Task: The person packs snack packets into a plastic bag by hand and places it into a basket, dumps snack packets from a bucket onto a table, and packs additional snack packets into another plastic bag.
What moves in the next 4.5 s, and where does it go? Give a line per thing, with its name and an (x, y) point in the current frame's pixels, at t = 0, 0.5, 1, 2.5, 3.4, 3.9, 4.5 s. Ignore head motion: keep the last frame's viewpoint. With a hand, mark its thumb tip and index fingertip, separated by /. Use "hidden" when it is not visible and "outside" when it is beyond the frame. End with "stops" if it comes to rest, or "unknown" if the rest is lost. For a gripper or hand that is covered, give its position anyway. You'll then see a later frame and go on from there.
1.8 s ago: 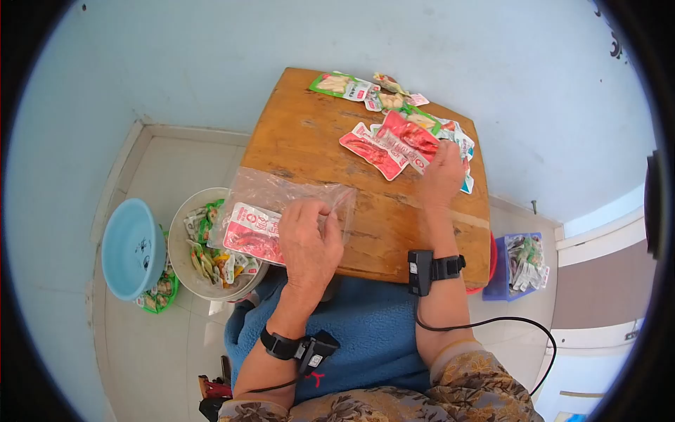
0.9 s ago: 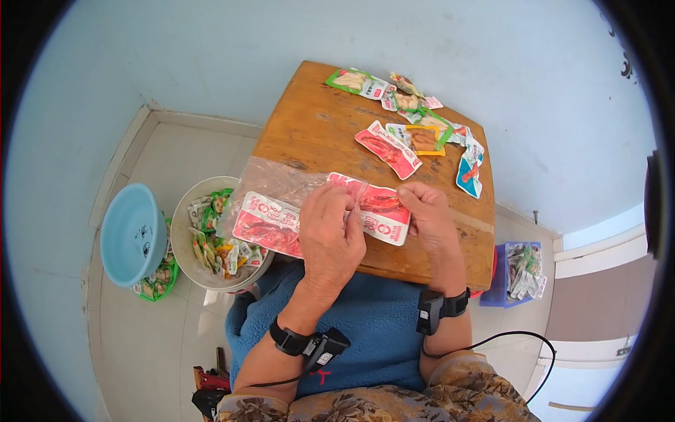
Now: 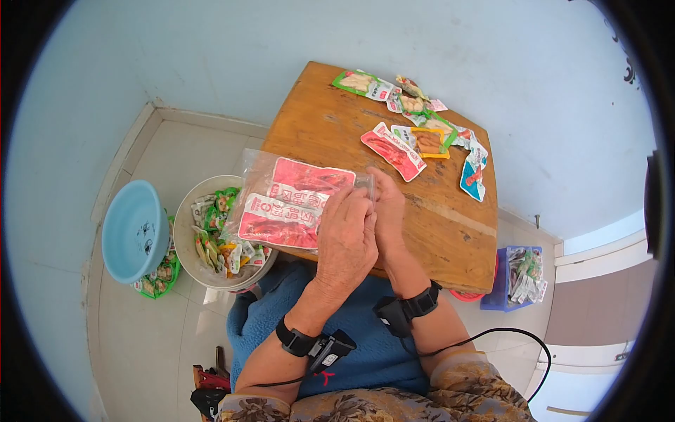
red snack packet: (310, 185) (301, 187) (302, 187) (301, 187) (292, 185) (275, 181) (265, 179)
red snack packet: (393, 151) (390, 148) (393, 149) (418, 211) (376, 204) (323, 193) (349, 198)
left hand: (370, 213)/(366, 209) (363, 210)/(359, 204) (366, 211)/(362, 207) (363, 216)/(362, 213) (369, 211)/(368, 205) (371, 210)/(369, 205) (332, 196)/(324, 181)
right hand: (357, 193)/(365, 171) (398, 177)/(409, 149) (402, 171)/(422, 154) (432, 201)/(439, 203) (402, 182)/(394, 192) (375, 184)/(363, 185) (371, 188)/(365, 176)

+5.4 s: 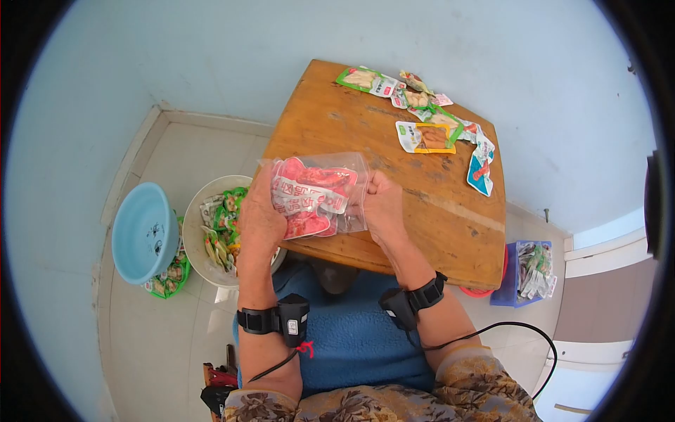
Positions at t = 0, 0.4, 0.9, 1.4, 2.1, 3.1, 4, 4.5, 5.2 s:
clear zip bag: (316, 195) (321, 196) (309, 200) (304, 198) (312, 202) (311, 206) (320, 208) (320, 209) (342, 199)
red snack packet: (319, 181) (323, 182) (315, 178) (309, 176) (311, 182) (310, 186) (310, 186) (313, 184) (337, 182)
left hand: (279, 203)/(273, 164) (283, 206)/(282, 165) (382, 206)/(364, 195) (366, 195)/(358, 196) (383, 215)/(379, 217) (380, 228)/(379, 230) (280, 187)/(270, 172) (377, 269)/(379, 215) (372, 245)/(377, 219)
right hand: (347, 186)/(351, 180) (350, 182)/(356, 175) (351, 189)/(352, 170) (354, 191)/(348, 174) (363, 195)/(356, 199) (350, 236)/(345, 211) (339, 207)/(340, 202) (382, 174)/(386, 164) (392, 169)/(380, 157)

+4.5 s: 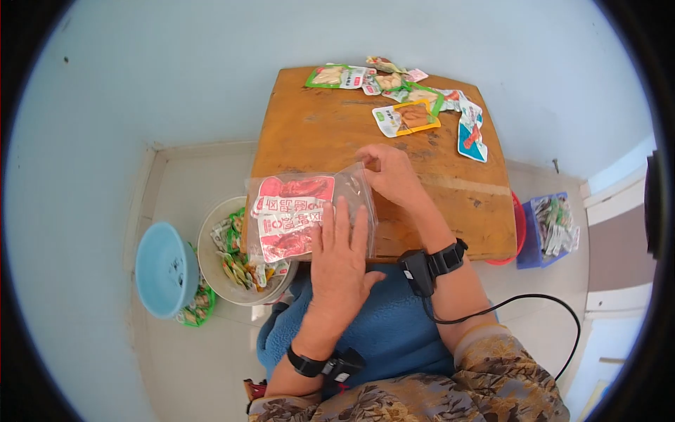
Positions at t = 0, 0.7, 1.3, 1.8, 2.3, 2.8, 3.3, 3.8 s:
clear zip bag: (308, 215) (325, 202) (359, 192) (358, 179) (360, 174) (381, 203) (390, 213) (357, 201)
red snack packet: (295, 193) (316, 187) hidden hidden hidden hidden hidden hidden
left hand: (375, 262)/(362, 209) (362, 241)/(363, 213) (256, 175)/(290, 163) (278, 169)/(296, 161) (260, 175)/(278, 170) (380, 214)/(332, 164) (344, 221)/(341, 215) (311, 198)/(305, 184)
right hand: (364, 167)/(366, 156) (371, 159)/(357, 150) (425, 131)/(424, 134) (434, 122)/(428, 126) (432, 118)/(424, 127) (425, 142)/(426, 151) (417, 173)/(413, 162) (363, 189)/(358, 202)

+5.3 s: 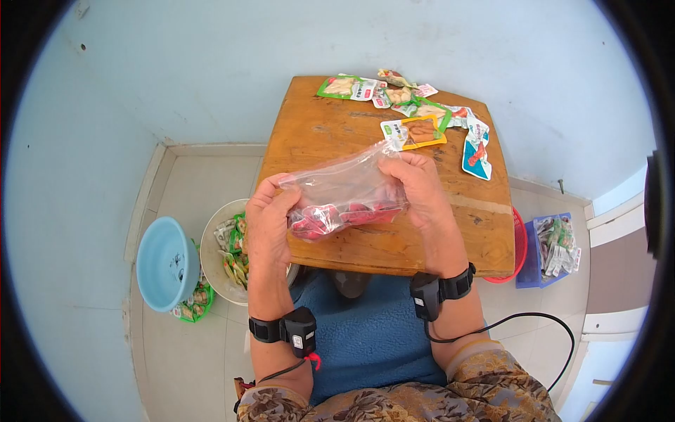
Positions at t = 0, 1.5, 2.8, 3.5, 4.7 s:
clear zip bag: (341, 197) (356, 213) (531, 277) (513, 242) (502, 231)
left hand: (296, 184)/(298, 181) (338, 214)/(337, 189) (414, 220)/(411, 225) (406, 217)/(401, 227) (416, 219)/(414, 225)
right hand: (383, 160)/(383, 174) (378, 191)/(393, 195) (540, 278)/(536, 286) (533, 245)/(532, 247) (514, 229)/(513, 220)

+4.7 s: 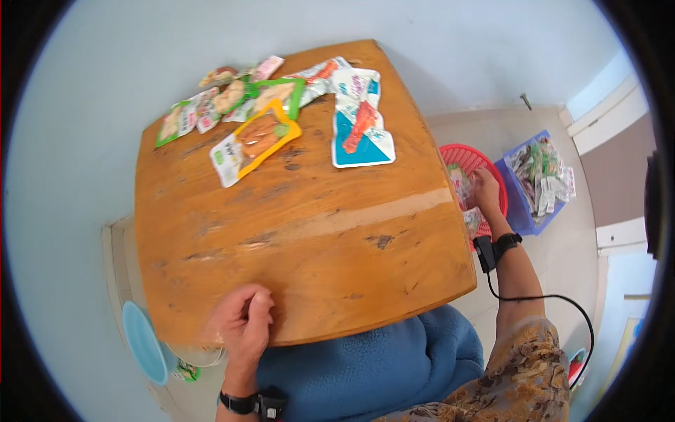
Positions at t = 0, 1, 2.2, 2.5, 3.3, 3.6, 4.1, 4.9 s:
clear zip bag: (462, 188) hidden hidden hidden hidden hidden hidden (470, 208)
white bucket with red handle: (195, 353) (195, 353) (195, 353) (178, 339) (179, 343) (173, 348) (160, 354) (105, 339)
pile of assorted snack packets: (187, 325) (187, 325) (187, 325) (187, 325) (188, 337) (183, 343) (172, 349) (112, 310)
left hand: (259, 291)/(265, 293) (117, 376)/(124, 375) (134, 381)/(137, 379) (135, 378)/(139, 375) (143, 370)/(145, 365) (139, 375)/(139, 366) (130, 383)/(132, 380) unknown

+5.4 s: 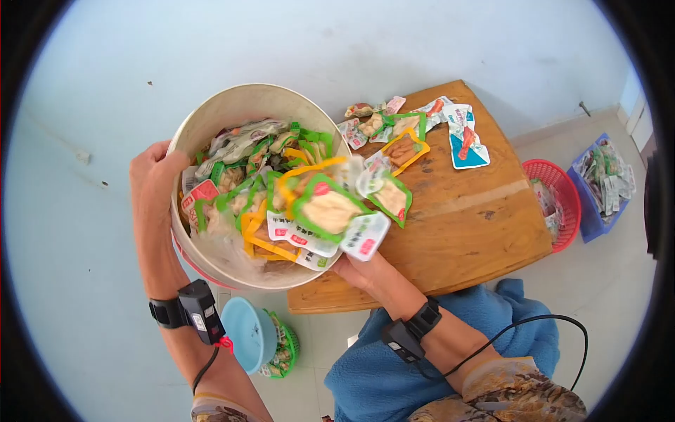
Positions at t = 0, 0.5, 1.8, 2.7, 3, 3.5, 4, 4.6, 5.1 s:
white bucket with red handle: (260, 188) (287, 170) (280, 156) stops
pile of assorted snack packets: (285, 195) (312, 175) (365, 169) (409, 164) (411, 174) (402, 181) stops
crumpled clear plastic bag: hidden (315, 230) (329, 240) (341, 237) (338, 245) (337, 239) (329, 237) (345, 239) (314, 264)
clear plastic bag: hidden hidden hidden hidden hidden (398, 269) (395, 236) (416, 222) (439, 199)
left hand: (181, 160)/(186, 148) (235, 113)/(231, 108) (285, 221)/(219, 212) (352, 233)/(348, 226) (357, 244)/(345, 235) (375, 247)/(366, 234) (372, 240)/(353, 227) (339, 260)/(339, 255) (298, 276)/(292, 281)
right hand: (335, 219)/(315, 217) (338, 211)/(327, 221) (385, 197)/(357, 192) (402, 213)/(422, 216) (422, 215)/(434, 210) (387, 247)/(388, 217) (399, 192)/(395, 183) (428, 163)/(428, 151) (463, 133)/(459, 126)

